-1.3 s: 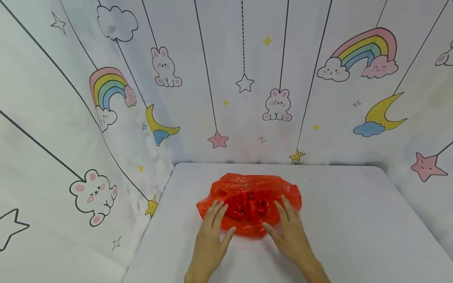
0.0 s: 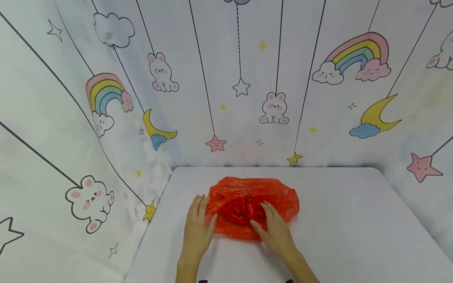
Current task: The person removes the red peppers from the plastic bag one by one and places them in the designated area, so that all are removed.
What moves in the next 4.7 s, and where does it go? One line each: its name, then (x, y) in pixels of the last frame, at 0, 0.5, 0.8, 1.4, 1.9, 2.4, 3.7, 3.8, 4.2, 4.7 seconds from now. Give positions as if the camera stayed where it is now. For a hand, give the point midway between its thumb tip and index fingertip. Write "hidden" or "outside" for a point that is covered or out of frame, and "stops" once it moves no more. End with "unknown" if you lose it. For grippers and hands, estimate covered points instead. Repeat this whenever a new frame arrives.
red chili pepper: (251, 212) (251, 212) (252, 213) (252, 213) (251, 213) (254, 211) (270, 198) (272, 197) (280, 195) (289, 194)
left hand: (213, 207) (213, 204) stops
right hand: (258, 214) (256, 218) (255, 222) (256, 224) (256, 223) (259, 221) (274, 207) (276, 206) (285, 204) (294, 203)

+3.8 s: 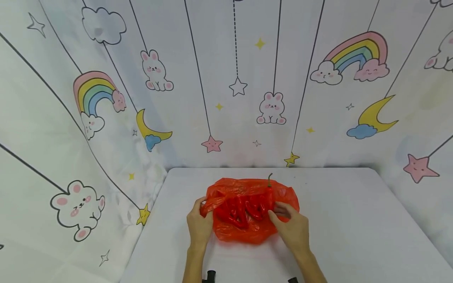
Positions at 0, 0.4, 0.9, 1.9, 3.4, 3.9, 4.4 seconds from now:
red chili pepper: (270, 200) (278, 197) (287, 197) (308, 196) (320, 202) (323, 202) (326, 204)
right hand: (274, 209) (283, 207) (292, 205) (314, 201) (327, 207) (330, 206) (334, 206)

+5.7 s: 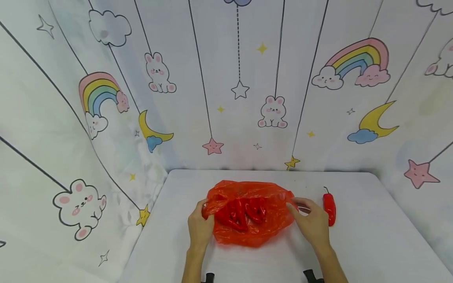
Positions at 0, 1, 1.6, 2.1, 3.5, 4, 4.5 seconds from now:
right hand: (293, 202) (254, 218) (239, 225) (237, 228) (239, 227) (244, 225) (251, 225)

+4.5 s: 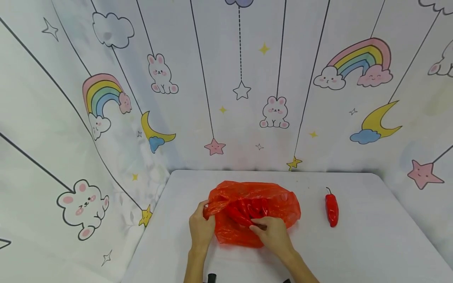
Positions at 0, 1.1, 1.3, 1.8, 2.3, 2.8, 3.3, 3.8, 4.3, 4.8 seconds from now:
long red chili pepper: (239, 217) (252, 216) (255, 216) (261, 216) (276, 209) (289, 201) (298, 197) (305, 197) (311, 200) (319, 204)
right hand: (253, 226) (267, 228) (271, 229) (278, 228) (291, 222) (303, 215) (311, 211) (317, 211) (323, 213) (330, 217)

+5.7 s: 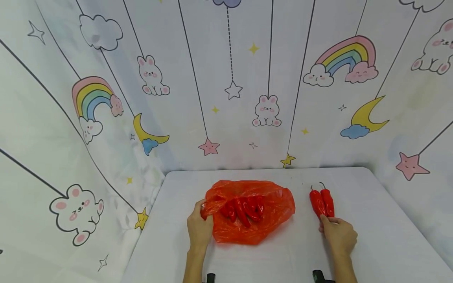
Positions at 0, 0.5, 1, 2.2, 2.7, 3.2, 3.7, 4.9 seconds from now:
right hand: (330, 219) (331, 217) (329, 212) (265, 207) (250, 213) (245, 219) stops

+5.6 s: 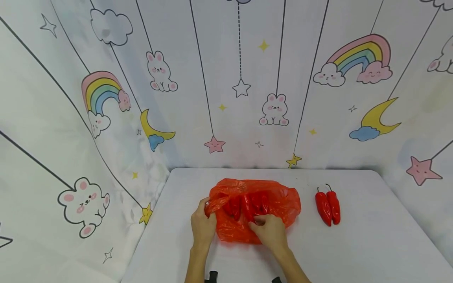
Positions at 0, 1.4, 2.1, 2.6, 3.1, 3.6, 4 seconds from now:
red chili pepper: (248, 209) (261, 203) (272, 202) (285, 198) (296, 197) (303, 198) (308, 200)
right hand: (252, 222) (266, 222) (278, 219) (291, 215) (301, 213) (308, 214) (312, 216)

